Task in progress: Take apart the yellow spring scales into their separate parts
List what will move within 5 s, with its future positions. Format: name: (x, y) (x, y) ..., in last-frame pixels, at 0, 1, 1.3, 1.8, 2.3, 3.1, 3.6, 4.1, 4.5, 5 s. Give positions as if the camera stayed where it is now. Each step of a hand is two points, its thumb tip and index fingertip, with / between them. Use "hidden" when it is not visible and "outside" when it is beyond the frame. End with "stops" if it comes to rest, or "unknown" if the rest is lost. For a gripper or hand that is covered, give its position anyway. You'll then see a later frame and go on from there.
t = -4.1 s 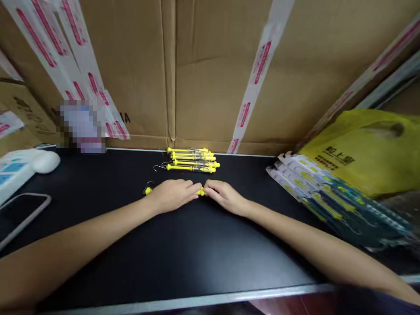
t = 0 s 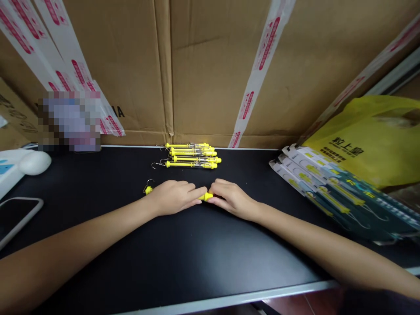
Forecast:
right hand: (208, 200)/(214, 202) (209, 203)/(212, 196) (210, 198)/(210, 198) (210, 198)/(209, 194) (208, 200)/(209, 195) (209, 199)/(208, 196) (208, 202)/(208, 190) stops

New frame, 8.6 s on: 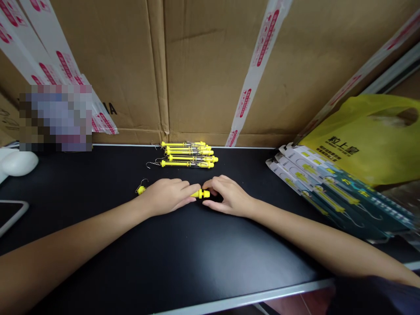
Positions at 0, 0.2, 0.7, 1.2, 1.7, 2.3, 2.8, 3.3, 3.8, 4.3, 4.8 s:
small yellow adjusting nut: (207, 194) (207, 193) (207, 194) (207, 194) (208, 195) (208, 194) (206, 193) (207, 191) (208, 186) (213, 189) (207, 183)
right hand: (203, 203)/(204, 191) (205, 199)/(206, 195) (204, 200)/(205, 195) (204, 199)/(207, 195) (205, 199)/(205, 195) (204, 201)/(205, 193) (205, 203)/(204, 192) (205, 196)/(205, 193) (208, 189)/(208, 188) (212, 192)/(210, 187) (210, 187)/(203, 181)

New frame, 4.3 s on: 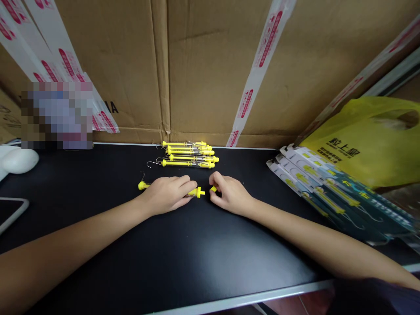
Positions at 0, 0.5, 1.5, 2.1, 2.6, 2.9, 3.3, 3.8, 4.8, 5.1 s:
small yellow adjusting nut: (213, 189) (207, 183) stops
yellow top end cap: (198, 192) (196, 195) (199, 183) (200, 185) (200, 185) (200, 186) (200, 186) (199, 188) (201, 196) (201, 197)
metal wire handle: hidden hidden hidden (202, 192) (201, 194) (201, 194) (200, 195) (199, 195) (206, 204) (207, 204)
left hand: (189, 196)/(191, 190) (193, 199)/(193, 187) (192, 188)/(197, 177) (194, 190)/(198, 178) (193, 190)/(196, 181) (193, 190)/(195, 182) (193, 191)/(195, 184) (193, 193)/(194, 185) (196, 201)/(194, 194) (199, 203)/(195, 194)
right hand: (213, 191)/(211, 187) (211, 186)/(203, 181) (203, 206)/(196, 192) (199, 202)/(202, 204) (201, 202)/(202, 204) (200, 201)/(204, 204) (202, 200)/(204, 203) (203, 201)/(208, 204) (205, 195)/(209, 199) (204, 194)/(209, 199)

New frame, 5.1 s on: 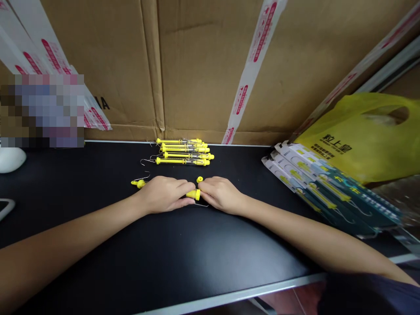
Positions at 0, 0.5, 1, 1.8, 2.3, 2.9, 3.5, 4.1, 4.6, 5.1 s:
yellow spring scale body: (167, 189) (168, 189) (168, 189) (170, 195) (163, 186) (157, 185) (157, 186) (157, 185) (158, 185) (162, 187)
small yellow adjusting nut: (199, 179) (199, 179) (199, 179) (199, 179) (199, 179) (199, 179) (206, 167) hidden hidden hidden
yellow top end cap: (195, 194) (195, 194) (195, 194) (201, 203) (195, 186) (190, 182) (190, 183) (189, 185) (190, 185) (196, 189)
metal wire handle: (201, 202) (201, 200) (200, 200) (201, 193) (202, 196) (202, 194) hidden hidden hidden hidden
left hand: (193, 201)/(189, 191) (193, 198)/(187, 192) (193, 199)/(188, 193) (198, 206)/(185, 198) (192, 192)/(180, 186) (186, 185)/(177, 183) (184, 183)/(188, 184) (180, 180)/(179, 186) (189, 192)/(188, 180) (189, 192)/(189, 186)
right hand: (198, 192)/(203, 197) (198, 190)/(204, 196) (199, 190)/(205, 196) (194, 186)/(202, 195) (200, 188)/(207, 197) (208, 182)/(205, 183) (207, 181)/(205, 180) (206, 181)/(204, 181) (199, 193)/(195, 179) (197, 196)/(196, 186)

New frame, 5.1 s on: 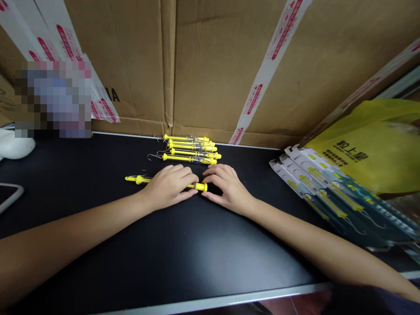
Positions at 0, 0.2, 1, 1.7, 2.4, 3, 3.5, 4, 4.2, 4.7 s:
yellow spring scale body: (168, 183) (168, 183) (162, 182) (163, 181) (163, 180) (176, 181) (183, 180) stops
yellow top end cap: (203, 187) (203, 186) (216, 168) (212, 165) stops
left hand: (195, 190)/(195, 184) (194, 189)/(194, 184) (194, 188)/(193, 183) (192, 187)/(191, 183) (187, 187)/(189, 179) (191, 187)/(191, 179) (174, 183)/(177, 175) (169, 168)/(166, 166) (172, 174)/(170, 169) (177, 188)/(176, 181)
right hand: (204, 195)/(202, 184) (204, 193)/(204, 184) (216, 173)/(214, 165) (213, 170)/(208, 165) (213, 183)/(209, 177) (207, 190)/(205, 184) (210, 188)/(209, 184) (209, 189)/(208, 183) (207, 189)/(205, 183) (212, 188)/(209, 179)

